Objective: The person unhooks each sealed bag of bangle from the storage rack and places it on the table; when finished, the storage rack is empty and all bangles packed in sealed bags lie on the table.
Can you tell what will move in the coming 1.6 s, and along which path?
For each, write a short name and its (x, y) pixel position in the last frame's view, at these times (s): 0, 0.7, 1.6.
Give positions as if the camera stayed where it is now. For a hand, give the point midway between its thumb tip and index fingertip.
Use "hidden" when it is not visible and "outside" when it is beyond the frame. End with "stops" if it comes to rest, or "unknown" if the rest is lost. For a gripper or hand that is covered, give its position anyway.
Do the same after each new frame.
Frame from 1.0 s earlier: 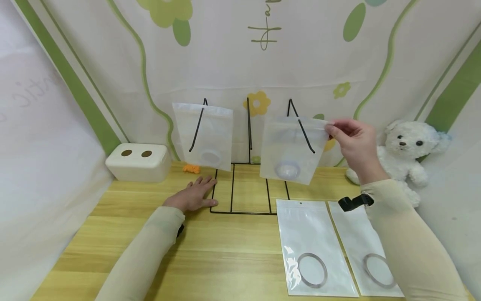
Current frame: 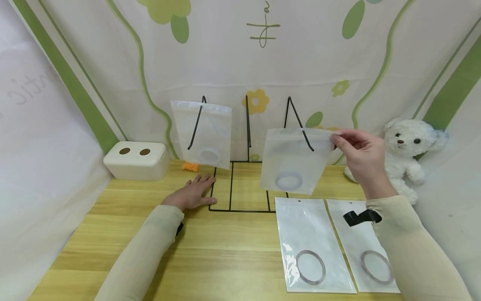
sealed bag with blue-purple bangle: (295, 160) (299, 169) hidden
right hand: (335, 136) (342, 146) unknown

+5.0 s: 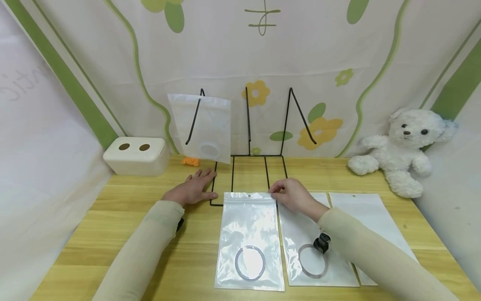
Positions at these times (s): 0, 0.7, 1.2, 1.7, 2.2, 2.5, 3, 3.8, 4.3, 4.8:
left hand: (215, 185) (216, 184) (216, 184) (216, 185) (215, 183) (209, 175) (187, 142) (172, 105) (171, 107) unknown
right hand: (271, 196) (277, 184) (288, 172) stops

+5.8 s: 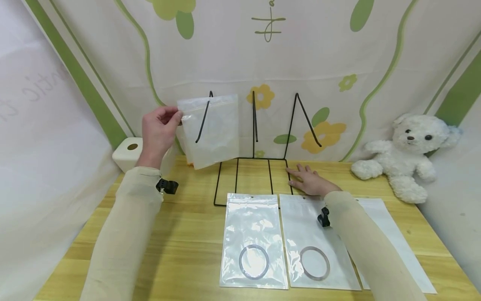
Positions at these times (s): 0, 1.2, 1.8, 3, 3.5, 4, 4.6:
sealed bag with pale white bangle: (210, 131) (206, 150) (204, 158) (200, 174) (193, 179) (180, 202) (187, 220)
left hand: (180, 110) (170, 126) (166, 134) (157, 151) (147, 158) (146, 173) (162, 183)

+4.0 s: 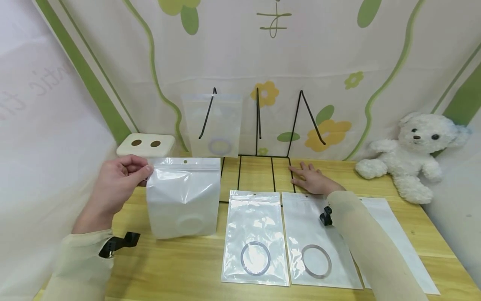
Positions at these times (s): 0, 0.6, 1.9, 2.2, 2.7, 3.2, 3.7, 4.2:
sealed bag with pale white bangle: (183, 197) (190, 216) (194, 231) stops
left hand: (150, 169) (165, 178) (176, 195) (175, 187) (171, 152) (173, 119) (178, 99) unknown

